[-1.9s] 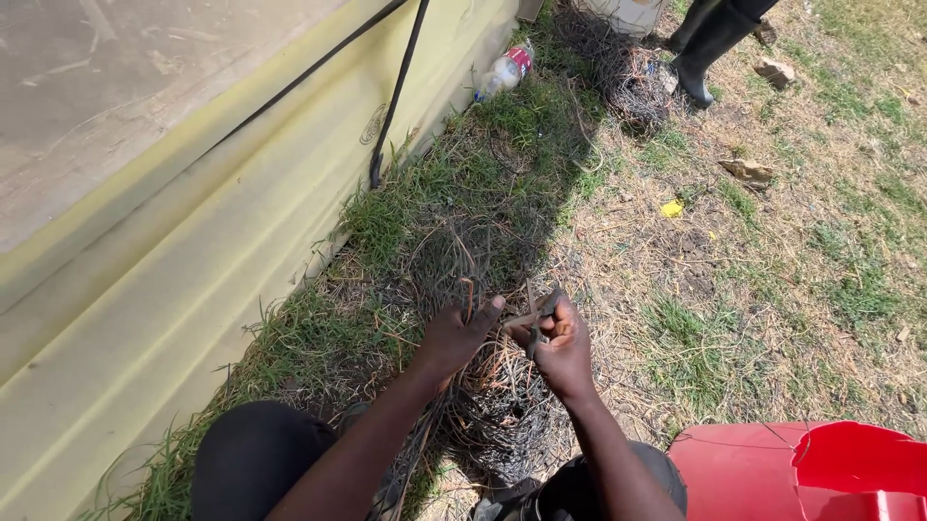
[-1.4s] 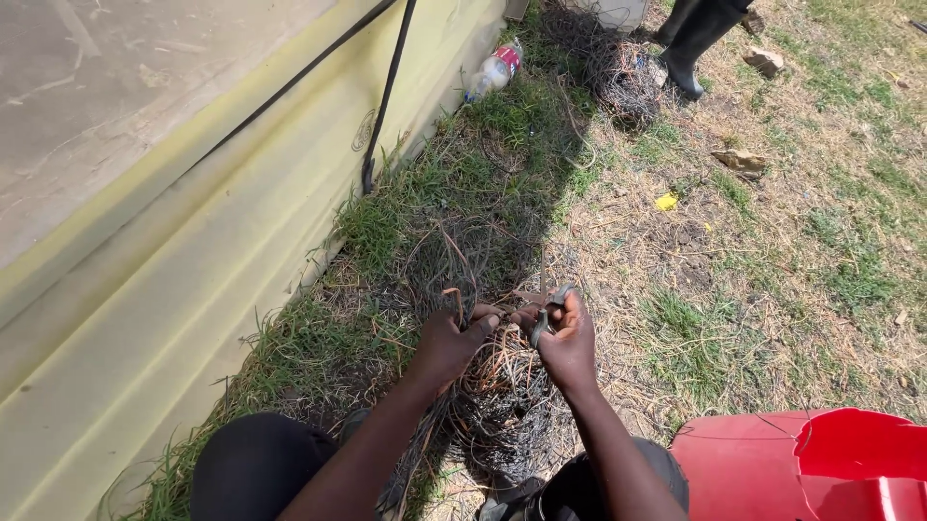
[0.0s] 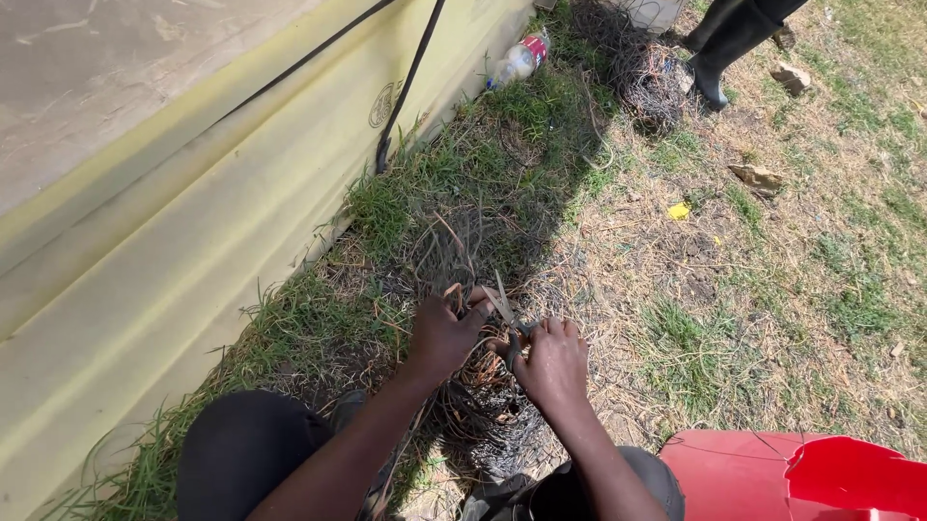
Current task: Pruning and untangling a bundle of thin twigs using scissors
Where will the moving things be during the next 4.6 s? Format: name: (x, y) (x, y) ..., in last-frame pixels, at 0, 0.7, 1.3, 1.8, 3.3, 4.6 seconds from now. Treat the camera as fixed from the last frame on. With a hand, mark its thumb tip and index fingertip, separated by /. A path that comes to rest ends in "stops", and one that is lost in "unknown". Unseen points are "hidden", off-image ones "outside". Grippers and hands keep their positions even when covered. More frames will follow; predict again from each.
scissors with dark handles: (511, 323) (498, 314) (490, 317) (491, 315) (529, 308) (518, 314)
bundle of thin twigs: (455, 307) (435, 305) (433, 305) (436, 305) (444, 306) (460, 311)
left hand: (482, 299)/(474, 297) (471, 297)/(473, 289) (462, 307)/(458, 298) (454, 301)/(446, 291) (470, 302)/(473, 293) (474, 305)/(465, 283)
right hand: (517, 359)/(524, 351) (498, 351)/(513, 355) (481, 347)/(505, 351) (502, 352)/(509, 351) (499, 337)/(510, 336) (499, 324)/(527, 305)

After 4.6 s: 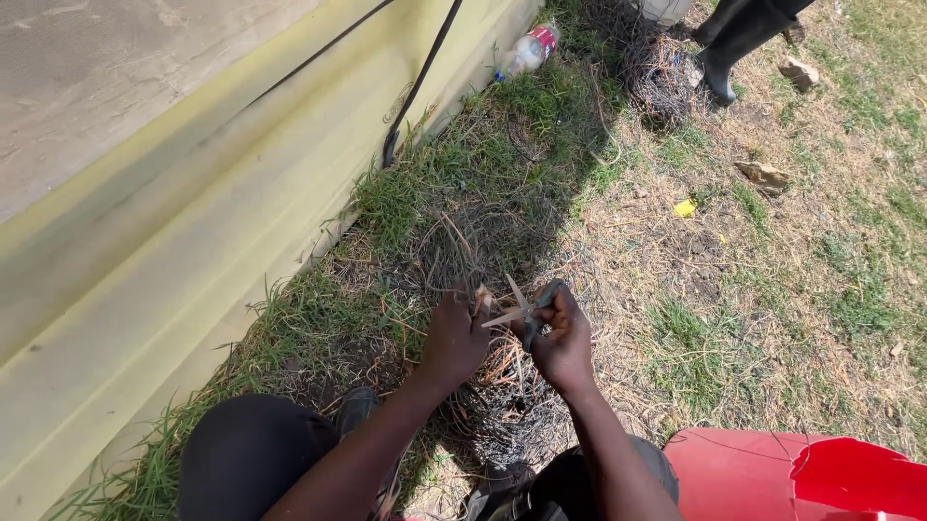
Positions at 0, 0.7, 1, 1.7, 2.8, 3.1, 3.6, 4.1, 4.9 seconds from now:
scissors with dark handles: (524, 311) (544, 295) (580, 334) (472, 358) (528, 306) (556, 315) (547, 311) (542, 316) (528, 336)
bundle of thin twigs: (465, 307) (443, 288) (435, 281) (438, 287) (456, 299) (466, 306) (469, 313) (442, 294) (462, 308)
left hand: (480, 301)/(471, 279) (460, 276)/(465, 275) (449, 271)/(442, 264) (464, 281)/(466, 276) (473, 307)/(476, 297) (497, 298)/(481, 287) (502, 309)/(484, 294) (460, 285)/(445, 279) (490, 303)/(489, 305)
right hand: (505, 321)/(533, 302) (518, 306)/(548, 290) (505, 350)/(546, 293) (477, 391)/(452, 430) (524, 333)/(511, 370) (513, 323)/(541, 291) (506, 325)/(530, 295) (525, 323)/(550, 300) (490, 338)/(513, 314)

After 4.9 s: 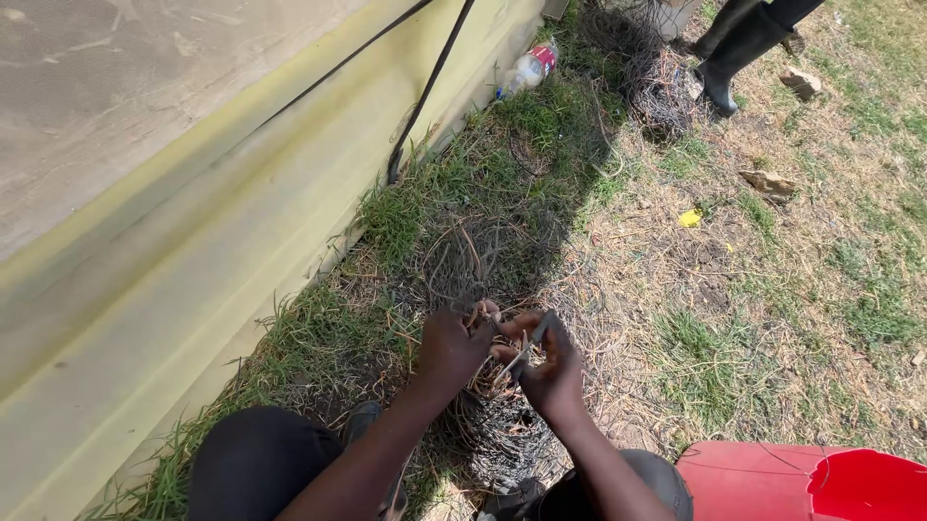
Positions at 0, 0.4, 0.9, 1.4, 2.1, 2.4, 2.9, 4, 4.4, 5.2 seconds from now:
scissors with dark handles: (530, 344) (541, 320) (535, 321) (542, 334) (508, 330) (510, 329) (519, 316) (648, 196) (675, 180) (558, 322)
bundle of thin twigs: (463, 318) (461, 323) (457, 327) (472, 324) (479, 330) (481, 330) (489, 323) (476, 311) (477, 316) (481, 348)
left hand: (491, 312)/(490, 315) (485, 318)/(495, 318) (497, 323)/(497, 321) (498, 329)/(497, 327) (495, 351)/(496, 339) (510, 343)/(507, 330) (516, 342)/(511, 332) (496, 313)/(508, 315) (503, 314)/(500, 326) (512, 347)/(490, 364)
right hand: (492, 347)/(515, 323) (513, 331)/(543, 310) (509, 332)/(538, 309) (482, 363)/(518, 306) (502, 367)/(499, 350) (500, 376)/(511, 350) (510, 369)/(514, 353) (634, 235)/(593, 257) (677, 260)/(611, 284) (515, 343)/(527, 324)

